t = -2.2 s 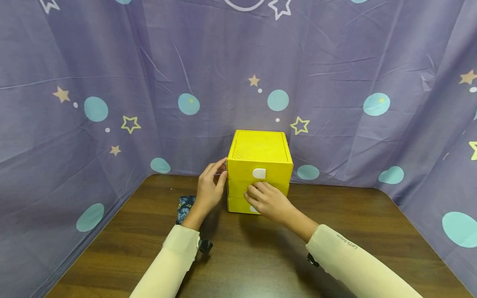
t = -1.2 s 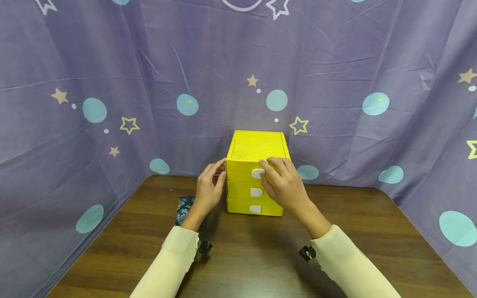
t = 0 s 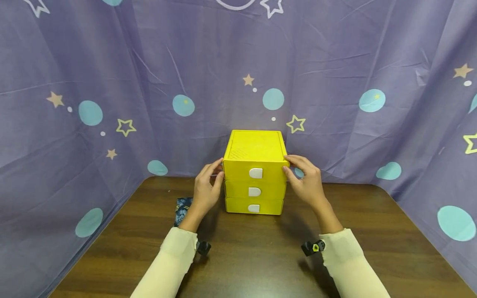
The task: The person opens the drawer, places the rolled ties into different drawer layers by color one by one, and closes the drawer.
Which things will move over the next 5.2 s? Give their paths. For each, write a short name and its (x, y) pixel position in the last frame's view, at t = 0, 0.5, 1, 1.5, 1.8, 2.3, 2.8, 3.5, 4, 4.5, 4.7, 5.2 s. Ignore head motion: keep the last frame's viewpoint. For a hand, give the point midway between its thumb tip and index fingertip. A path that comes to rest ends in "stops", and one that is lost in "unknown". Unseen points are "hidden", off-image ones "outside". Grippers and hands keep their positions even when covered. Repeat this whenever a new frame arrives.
left hand: (217, 165) (216, 160) (233, 183) (245, 208) (253, 213) (254, 212) (253, 211) (254, 210) (254, 210) (255, 212) (255, 213) (255, 217)

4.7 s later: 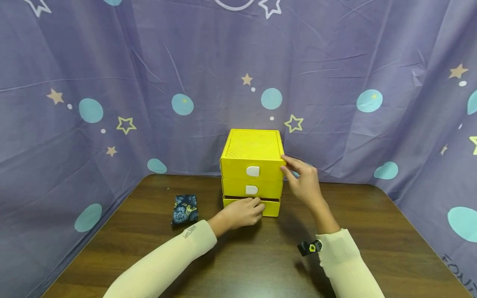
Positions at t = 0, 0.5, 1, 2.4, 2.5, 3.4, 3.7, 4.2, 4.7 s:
yellow plastic drawer with white handle: (252, 208) (252, 211) (251, 213) (251, 222) (251, 222) (252, 227) (252, 229) stops
left hand: (252, 211) (252, 215) (253, 217) (253, 228) (253, 228) (253, 232) (254, 234) (254, 236) (254, 238)

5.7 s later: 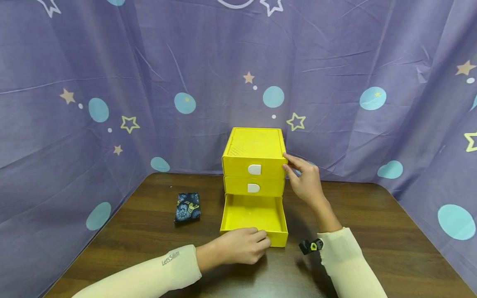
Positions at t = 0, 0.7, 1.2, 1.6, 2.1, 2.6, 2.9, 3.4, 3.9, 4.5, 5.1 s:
rolled dark blue patterned tie: (188, 207) (188, 207) (188, 207) (188, 207) (188, 207) (188, 207) (188, 207) (188, 207) (193, 206) (194, 204) (195, 198)
left hand: (256, 246) (254, 252) (254, 254) (255, 255) (251, 253) (231, 231) (218, 223) (198, 214) (191, 211) (186, 207) (189, 200)

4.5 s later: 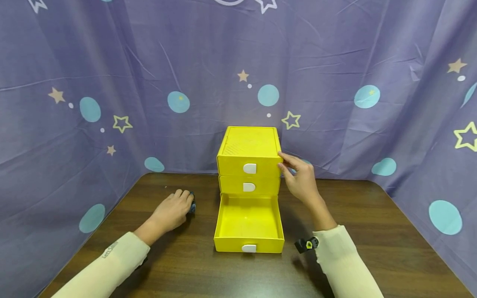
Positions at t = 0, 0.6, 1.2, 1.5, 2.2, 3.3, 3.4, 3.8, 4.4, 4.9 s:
rolled dark blue patterned tie: (189, 204) (190, 199) (194, 191) (202, 196) (220, 201) (251, 210) (253, 210) (253, 209) (252, 212) (251, 213)
left hand: (182, 207) (184, 200) (189, 194) (197, 198) (215, 202) (245, 214) (246, 213) (247, 211) (246, 212) (248, 220)

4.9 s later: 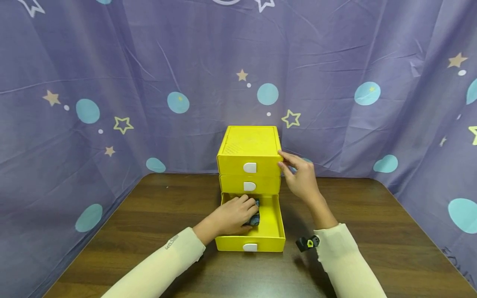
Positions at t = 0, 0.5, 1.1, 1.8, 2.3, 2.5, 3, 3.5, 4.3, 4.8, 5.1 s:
left hand: (249, 219) (251, 217) (255, 223) (255, 251) (252, 257) (251, 255) (249, 253) (251, 251) (251, 247) (249, 242) (250, 240)

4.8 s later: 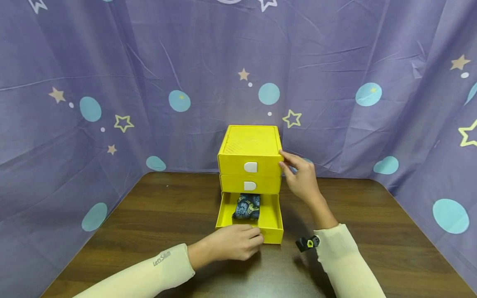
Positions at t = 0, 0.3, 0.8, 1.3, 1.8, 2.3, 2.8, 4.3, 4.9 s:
yellow plastic drawer with white handle: (249, 233) (249, 231) (249, 229) (249, 227) (250, 225) (250, 220) (250, 215) (250, 205) (250, 203)
left hand: (249, 242) (249, 240) (249, 238) (249, 236) (248, 232) (250, 226) (249, 221) (249, 211) (249, 209)

